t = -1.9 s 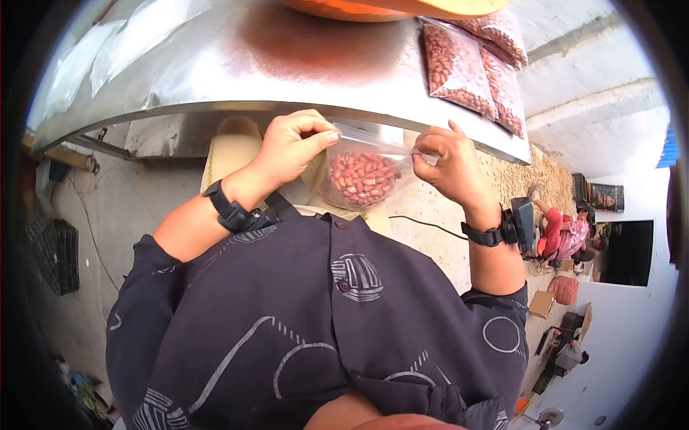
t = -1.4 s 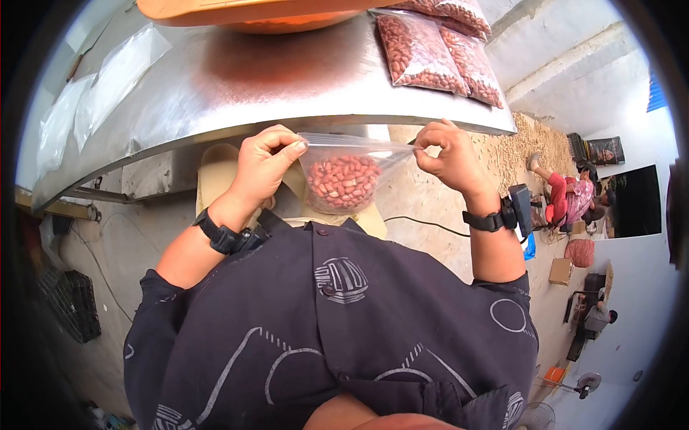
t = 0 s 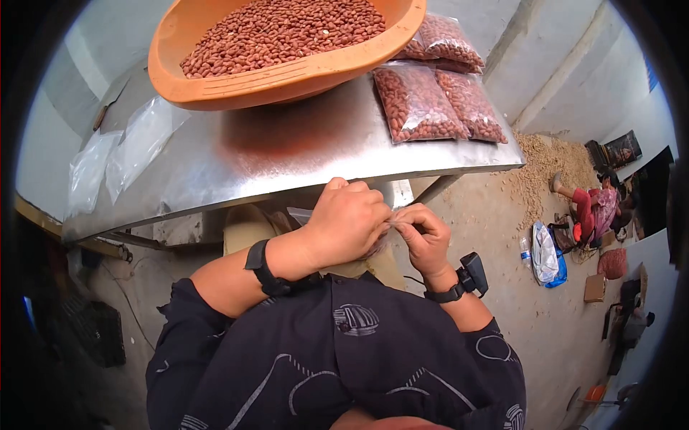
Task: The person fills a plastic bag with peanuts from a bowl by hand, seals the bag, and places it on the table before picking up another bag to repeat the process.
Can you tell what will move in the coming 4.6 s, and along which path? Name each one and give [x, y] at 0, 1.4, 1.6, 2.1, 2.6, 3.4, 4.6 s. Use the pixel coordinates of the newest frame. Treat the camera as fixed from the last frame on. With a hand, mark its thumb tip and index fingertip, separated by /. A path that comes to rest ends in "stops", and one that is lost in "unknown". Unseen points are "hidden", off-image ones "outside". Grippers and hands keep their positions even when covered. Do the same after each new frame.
sealed zip bag full of peanuts: [377, 245] [357, 231] [353, 235] [360, 234] [369, 226] [500, 122] [472, 90]
left hand: [379, 227]/[381, 219] [306, 221]/[304, 218] [302, 221]/[298, 216] [336, 249]/[339, 197] [366, 232]/[370, 200] [266, 181]/[263, 143] [227, 189]/[219, 158]
right hand: [395, 225]/[396, 223] [407, 230]/[410, 232] [411, 229]/[413, 230] [435, 217]/[425, 214] [377, 253]/[390, 210] [527, 127]/[516, 113] [492, 129]/[491, 94]

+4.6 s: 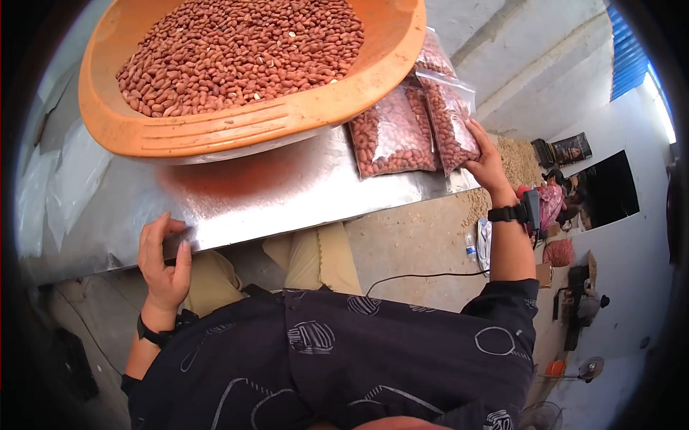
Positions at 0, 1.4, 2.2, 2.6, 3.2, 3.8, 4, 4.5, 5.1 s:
sealed zip bag full of peanuts: [449, 121] [442, 105] [431, 111] [436, 120] [444, 122] stops
left hand: [181, 243]/[168, 211] [182, 242]/[171, 213] [183, 243]/[172, 212] [184, 241]/[174, 211] [179, 247]/[173, 220] [63, 213]/[58, 203] [60, 208]/[54, 191] [63, 210]/[62, 210] [44, 240]/[52, 208]
right hand: [460, 158]/[465, 122] [466, 131]/[465, 110] [423, 115]/[420, 92] [430, 112]/[430, 89] [462, 95]/[459, 86] [306, 221]/[296, 211] [284, 220]/[274, 213] stops

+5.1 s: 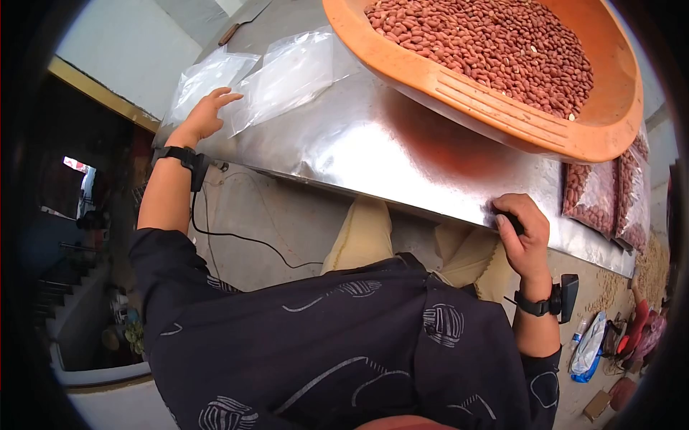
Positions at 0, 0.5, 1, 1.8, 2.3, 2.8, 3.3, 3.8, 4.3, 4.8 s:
clear plastic zip bag: [282, 84] [283, 78] [235, 133] [422, 187] [415, 163] [302, 74] [315, 80] [297, 92] [316, 109] [409, 142]
left hand: [214, 120]/[239, 99] [230, 105]/[231, 103] [234, 81]/[224, 108] [418, 132]/[428, 137] [388, 156]/[402, 144] [193, 104]/[203, 91] [266, 80]/[273, 83] [243, 71]/[253, 46] [278, 51]/[289, 43] [381, 38]/[395, 57]
right hand: [500, 218]/[499, 207] [502, 218]/[500, 208] [505, 219]/[502, 214] [435, 162]/[430, 142] [442, 161]/[438, 151] [366, 88]/[351, 48] outside [381, 39]/[368, 19] [475, 74]/[469, 68] [497, 52]/[496, 53]

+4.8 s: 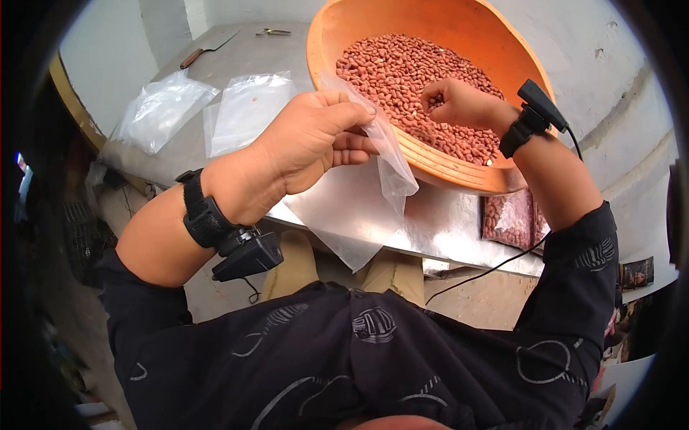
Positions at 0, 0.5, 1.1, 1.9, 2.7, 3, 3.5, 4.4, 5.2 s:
clear plastic zip bag: [361, 183] [391, 192] [395, 131] [358, 129] [328, 96] [297, 109] [326, 139] [322, 139] [336, 155]
left hand: [369, 106]/[373, 120] [417, 104]/[422, 109] [434, 33]/[439, 39] [375, 34]/[382, 42] [282, 32]/[286, 43] [256, 55]/[252, 71] [300, 89]/[284, 103] [281, 98]/[285, 105] [321, 83]/[327, 92]
right hand: [433, 114]/[432, 114] [396, 57]/[391, 50] [416, 61]/[402, 54] [401, 76]/[385, 61] [382, 32]/outside [359, 42]/[347, 11] [409, 82]/[404, 73] [434, 136]/[431, 138] [312, 77]/[310, 79]

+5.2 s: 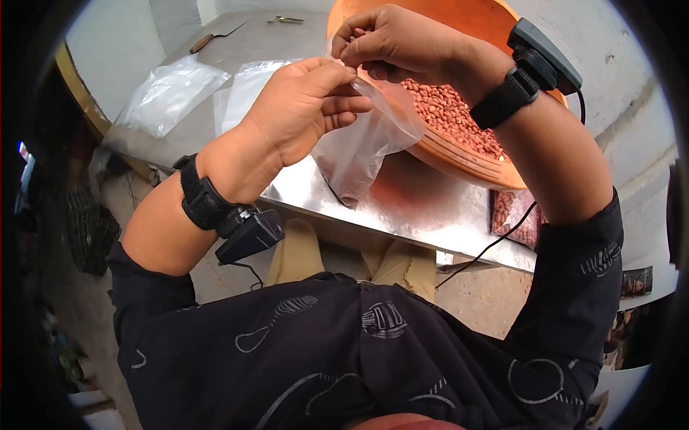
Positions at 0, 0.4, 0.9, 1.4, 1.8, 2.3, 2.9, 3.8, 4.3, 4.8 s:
clear plastic zip bag: [361, 140] [347, 145] [333, 156] [306, 148] [283, 146] [294, 145] [322, 136] [329, 117] [331, 127] [320, 141]
left hand: [349, 67]/[354, 76] [333, 62]/[343, 73] [322, 64]/[335, 79] [275, 60]/[281, 72] [262, 63]/[265, 64] [280, 121]/[289, 105] [294, 118]/[297, 104] [305, 88]/[318, 73] [325, 81]/[336, 68] [321, 84]/[323, 75]
right hand: [339, 60]/[336, 62] [329, 74]/[328, 79] [324, 98]/[323, 98] [339, 111]/[317, 104] [333, 135]/[329, 131] [347, 125]/[344, 122] [433, 86]/[430, 67] [401, 113]/[398, 111] [379, 40]/[374, 43] [316, 81]/[311, 80]

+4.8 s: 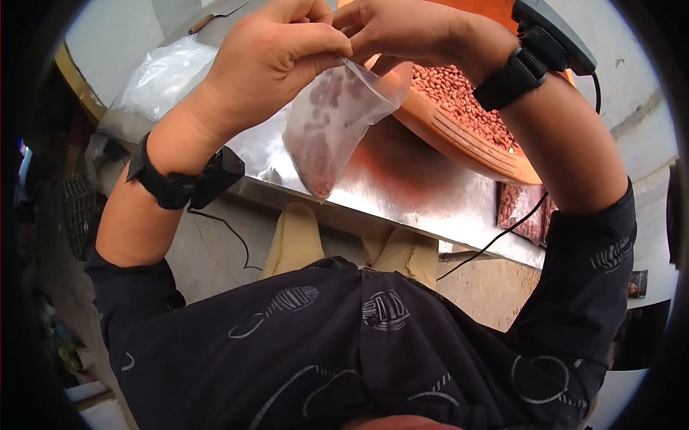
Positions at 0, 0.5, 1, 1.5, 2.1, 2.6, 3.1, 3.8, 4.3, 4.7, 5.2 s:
clear plastic zip bag: [334, 124] [350, 105] [354, 102] [345, 112] [337, 122] [341, 112] [344, 101] [332, 114] [320, 122] [326, 122] [334, 104]
left hand: [337, 62]/[341, 52] [318, 62]/[333, 48] [330, 64]/[350, 52] [315, 63]/[339, 52] [334, 61]/[346, 51] [313, 63]/[331, 52] [306, 81]/[324, 61] [310, 70]/[315, 57] [314, 67]/[316, 55] [317, 68]/[321, 59] [304, 74]/[318, 51]
right hand: [330, 59]/[323, 58] [492, 108]/[492, 94] [445, 119]/[447, 97] [440, 80]/[443, 76] [331, 59]/[339, 60] [428, 44]/[425, 43] [423, 106]/[415, 89] [413, 35]/[412, 34] [333, 67]/[336, 68] [325, 61]/[322, 63] [437, 77]/[436, 67]

